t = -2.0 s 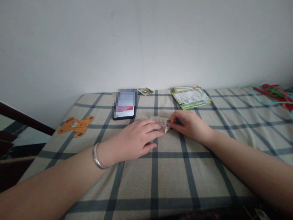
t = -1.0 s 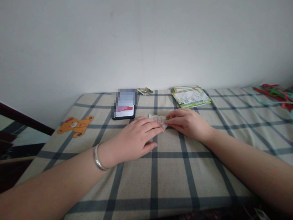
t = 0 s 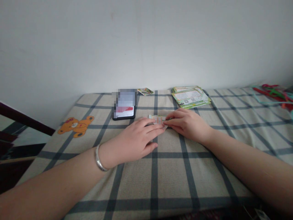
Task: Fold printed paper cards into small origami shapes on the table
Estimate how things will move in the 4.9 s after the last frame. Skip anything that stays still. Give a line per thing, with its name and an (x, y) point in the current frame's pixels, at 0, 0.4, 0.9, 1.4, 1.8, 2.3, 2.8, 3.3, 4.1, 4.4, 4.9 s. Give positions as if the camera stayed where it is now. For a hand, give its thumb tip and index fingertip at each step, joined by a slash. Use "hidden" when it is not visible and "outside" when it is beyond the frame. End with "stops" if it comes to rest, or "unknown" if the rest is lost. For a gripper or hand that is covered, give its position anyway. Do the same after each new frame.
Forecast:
partly folded printed paper card: (159, 122) (159, 121) (159, 121) (160, 122) (161, 121) (161, 121) (161, 122) (164, 123) (164, 130) stops
left hand: (158, 145)/(166, 130) (158, 145)/(165, 130) (160, 145)/(165, 133) (159, 146)/(166, 132) (159, 146)/(166, 132) (158, 145)/(164, 132) (156, 143)/(162, 133) (155, 138)/(162, 134) (154, 133)/(159, 130) (153, 134)/(159, 131) (152, 134)/(159, 133)
right hand: (170, 125)/(164, 124) (171, 128)/(167, 128) (170, 131)/(167, 131) (175, 127)/(171, 127) (178, 124)/(176, 125) (178, 122)/(179, 124) (171, 124)/(169, 119) (175, 122)/(171, 121) (171, 131)/(165, 131) (174, 128)/(165, 127) (170, 133)/(164, 132)

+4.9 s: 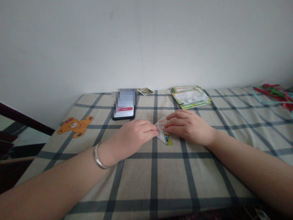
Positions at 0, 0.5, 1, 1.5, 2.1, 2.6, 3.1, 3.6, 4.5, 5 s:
left hand: (152, 134)/(159, 133) (153, 134)/(158, 134) (152, 134)/(156, 134) (158, 143)/(160, 135) (157, 135)/(158, 132) (157, 134)/(156, 132) (158, 133)/(154, 134) (155, 130)/(154, 132) (152, 132)/(160, 129) (153, 133)/(161, 129)
right hand: (170, 134)/(164, 133) (171, 133)/(163, 130) (169, 136)/(165, 133) (169, 137)/(166, 135) (167, 134)/(167, 134) (166, 130)/(170, 133) (166, 128)/(169, 131) (167, 127)/(168, 129) (176, 126)/(177, 128) (176, 124)/(177, 127)

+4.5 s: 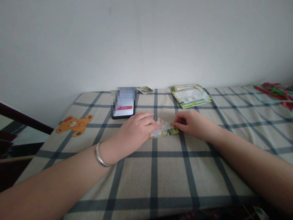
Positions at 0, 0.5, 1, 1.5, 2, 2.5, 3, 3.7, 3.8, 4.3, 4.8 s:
left hand: (152, 130)/(160, 128) (153, 131)/(161, 127) (154, 132)/(163, 129) (157, 134)/(163, 130) (156, 134)/(160, 131) (154, 135)/(160, 132) (151, 133)/(156, 135) (148, 132)/(154, 137) (148, 132)/(154, 137) (150, 130)/(156, 129) (154, 131)/(161, 120)
right hand: (176, 125)/(177, 127) (176, 123)/(177, 125) (176, 121)/(177, 124) (174, 122)/(172, 122) (170, 130)/(165, 130) (176, 127)/(172, 130) (182, 124)/(175, 126) (184, 121)/(179, 123) (184, 119)/(178, 121) (174, 124)/(171, 120) (171, 125)/(167, 121)

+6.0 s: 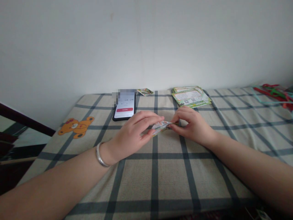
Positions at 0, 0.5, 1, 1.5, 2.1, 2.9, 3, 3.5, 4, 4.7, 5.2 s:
partly folded printed paper card: (161, 126) (162, 126) (161, 126) (162, 125) (162, 135) (162, 128) (162, 128) (161, 127) stops
left hand: (152, 129)/(164, 120) (155, 129)/(157, 130) (156, 135)/(157, 132) (156, 133)/(156, 131) (155, 134)/(159, 136) (160, 141)/(159, 135) (159, 140)/(158, 134) (159, 131)/(156, 131) (157, 130)/(154, 131) (156, 130)/(160, 129) (157, 134)/(162, 133)
right hand: (171, 125)/(174, 126) (170, 130)/(171, 128) (170, 134)/(169, 131) (168, 136)/(168, 132) (169, 134)/(164, 132) (167, 135)/(170, 134) (167, 134)/(169, 134) (166, 129)/(168, 131) (166, 128)/(168, 129) stops

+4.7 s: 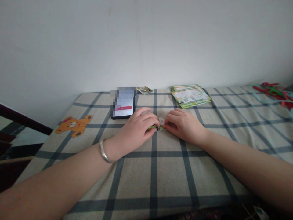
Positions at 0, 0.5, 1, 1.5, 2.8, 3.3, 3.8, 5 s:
left hand: (155, 128)/(159, 127) (156, 132)/(162, 131) (154, 135)/(162, 131) (154, 134)/(161, 131) (150, 132)/(152, 135) (149, 134)/(148, 137) (151, 131)/(154, 129) (156, 130)/(162, 126)
right hand: (165, 125)/(167, 126) (164, 125)/(167, 126) (168, 129)/(163, 130) (168, 132)/(165, 132) (183, 125)/(176, 128) (184, 121)/(179, 125) (169, 127)/(167, 122) (169, 127)/(167, 127)

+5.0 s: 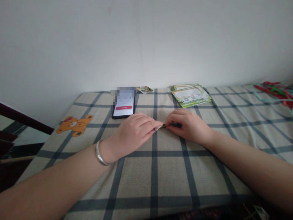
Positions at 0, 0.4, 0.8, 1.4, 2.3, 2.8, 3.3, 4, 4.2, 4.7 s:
left hand: (156, 130)/(162, 125) (153, 127)/(157, 127) (154, 130)/(159, 130) (158, 141)/(160, 132) (158, 141)/(162, 136) (156, 142)/(161, 135) (158, 142)/(163, 132) (157, 142)/(162, 133) (156, 141)/(163, 133) (156, 140)/(159, 137)

